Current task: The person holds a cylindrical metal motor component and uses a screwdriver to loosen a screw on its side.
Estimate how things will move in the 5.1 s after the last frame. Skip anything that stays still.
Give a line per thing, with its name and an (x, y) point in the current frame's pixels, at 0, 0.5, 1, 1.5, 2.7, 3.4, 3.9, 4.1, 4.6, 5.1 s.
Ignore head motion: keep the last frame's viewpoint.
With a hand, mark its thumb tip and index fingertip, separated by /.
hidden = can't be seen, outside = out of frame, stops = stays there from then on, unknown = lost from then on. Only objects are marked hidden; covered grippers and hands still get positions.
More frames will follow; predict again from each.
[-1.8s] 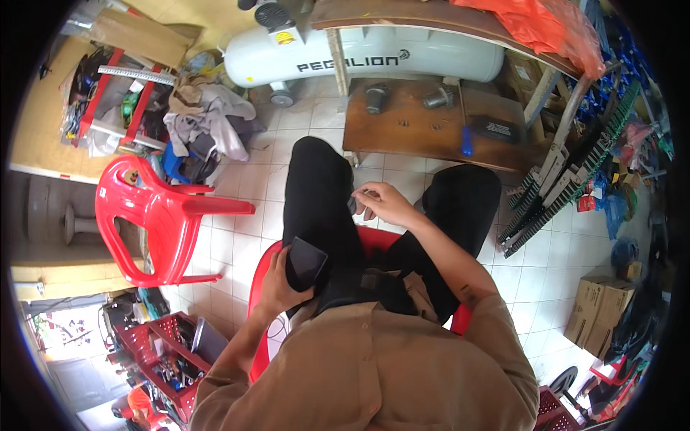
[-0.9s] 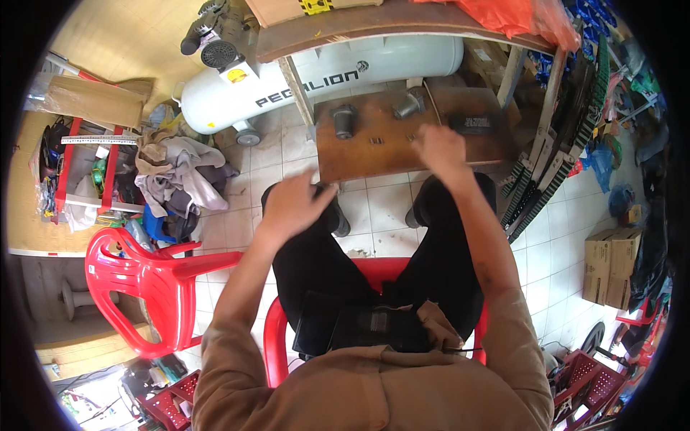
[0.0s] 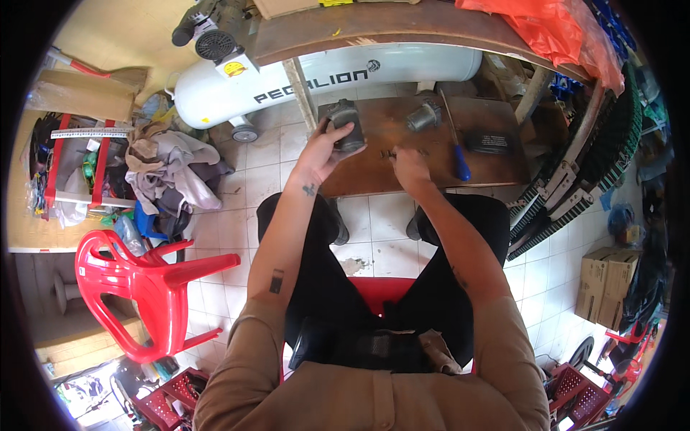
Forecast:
dark cylindrical metal motor: (346, 125) (354, 146) (368, 161) (368, 159) (369, 160) (369, 161) (370, 161) (370, 162) (370, 173) (368, 168)
left hand: (350, 123)/(349, 116) (328, 130)/(359, 130) (347, 136)/(369, 142) (344, 133)/(372, 142) (353, 136)/(371, 144) (356, 139)/(368, 146) (355, 140)/(368, 147) (357, 140)/(370, 145) (356, 154)/(365, 155) (357, 148)/(366, 151)
right hand: (394, 158)/(396, 156) (401, 139)/(403, 139) (378, 147)/(380, 142) (377, 147)/(381, 142) (376, 149)/(382, 147) (377, 148)/(383, 147) (375, 150)/(380, 149) (375, 150)/(384, 149) (368, 162)/(380, 156) (371, 158)/(379, 151)

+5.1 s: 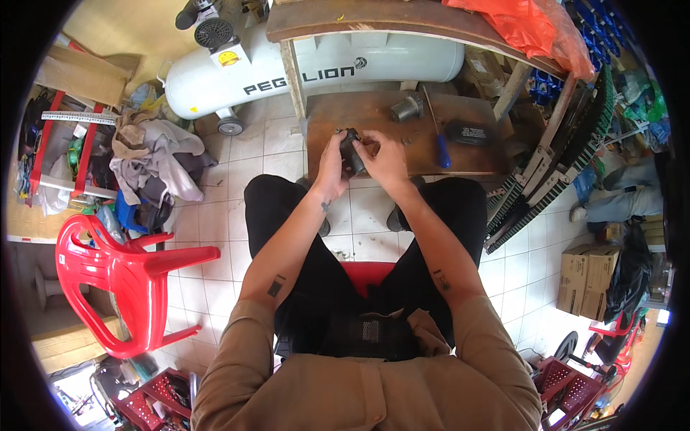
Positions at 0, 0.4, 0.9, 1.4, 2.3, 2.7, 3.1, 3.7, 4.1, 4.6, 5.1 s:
dark cylindrical metal motor: (351, 153) (353, 152) (350, 151) (336, 146) (328, 134) (326, 133) (326, 133) (321, 131) (318, 133) (316, 134) (324, 135)
blue-handled screwdriver: (438, 133) (438, 133) (438, 133) (440, 125) (380, 176) (381, 176) (380, 175) (379, 174) (379, 168) (380, 165) (377, 180)
left hand: (342, 133)/(350, 137) (343, 132)/(351, 136) (335, 130)/(345, 134) (319, 124)/(339, 135) (299, 119)/(327, 122) (298, 118)/(323, 119) (298, 116)/(324, 120) (296, 117)/(313, 119) (295, 118)/(316, 119) (291, 120)/(313, 122) (305, 117)/(324, 121)
right hand: (355, 142)/(363, 137) (363, 140)/(370, 136) (389, 123)/(400, 133) (445, 141)/(452, 138) (402, 200)/(405, 191) (402, 200)/(405, 190) (402, 199)/(404, 187) (406, 204)/(414, 190) (407, 203)/(412, 195) (417, 187)/(413, 193) (396, 212)/(401, 206)

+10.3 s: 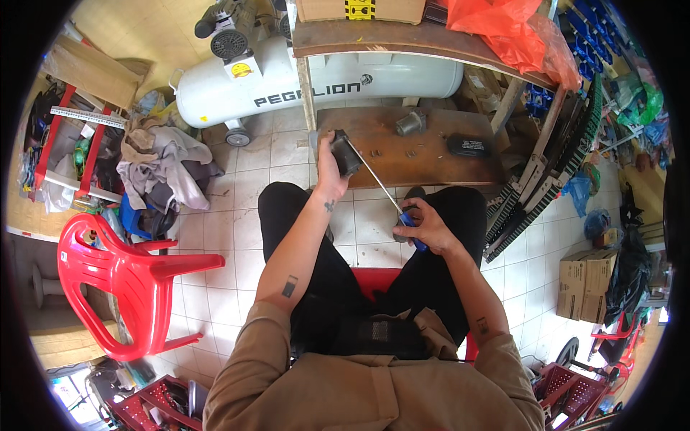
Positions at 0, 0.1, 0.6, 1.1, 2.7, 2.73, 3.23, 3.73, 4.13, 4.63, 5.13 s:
right hand: (396, 224)/(398, 219) (397, 223)/(400, 214) (402, 214)/(402, 218) (402, 217)/(398, 219) (400, 214)/(399, 217) (400, 213)/(398, 217) (397, 217)/(399, 219) (402, 209)/(394, 213) (399, 216)/(400, 219) (397, 220)/(400, 219) (405, 207)/(396, 220)

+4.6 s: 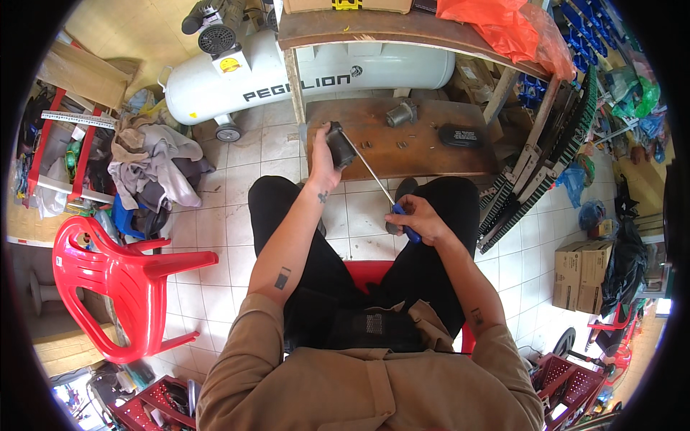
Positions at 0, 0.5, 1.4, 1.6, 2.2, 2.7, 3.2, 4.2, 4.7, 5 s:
dark cylindrical metal motor: (340, 145) (338, 146) (339, 147) (338, 147) (332, 144) (331, 144) (323, 143) (337, 147) (349, 155) (352, 156)
blue-handled screwdriver: (386, 193) (386, 193) (386, 193) (384, 193) (379, 195) (379, 196) (406, 142) (372, 132) (371, 136) (366, 134)
left hand: (325, 126)/(337, 131) (325, 126)/(338, 132) (325, 123)/(334, 130) (325, 122)/(331, 129) (324, 123)/(319, 125) (322, 123)/(319, 125) (316, 118)/(322, 128) (313, 128)/(344, 131) (328, 138)/(351, 139) (327, 142)/(348, 141)
right hand: (388, 211)/(391, 211) (396, 198)/(387, 212) (388, 212)/(395, 214) (390, 208)/(393, 213) (386, 209)/(386, 214) (384, 205)/(380, 213) (409, 159)/(415, 160) (372, 144)/(378, 145) (369, 155)/(373, 152) (364, 151)/(368, 147)

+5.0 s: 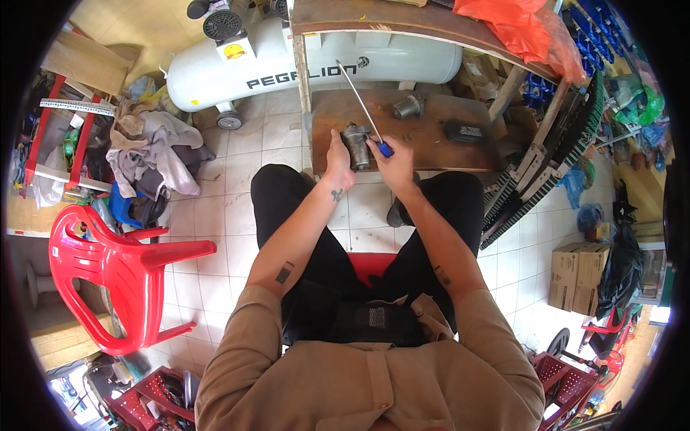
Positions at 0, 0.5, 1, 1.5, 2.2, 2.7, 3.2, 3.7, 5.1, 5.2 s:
blue-handled screwdriver: (373, 125) (377, 121) (384, 120) (374, 124) (375, 123) (386, 117) (381, 118) (373, 124) (380, 119) (380, 120)

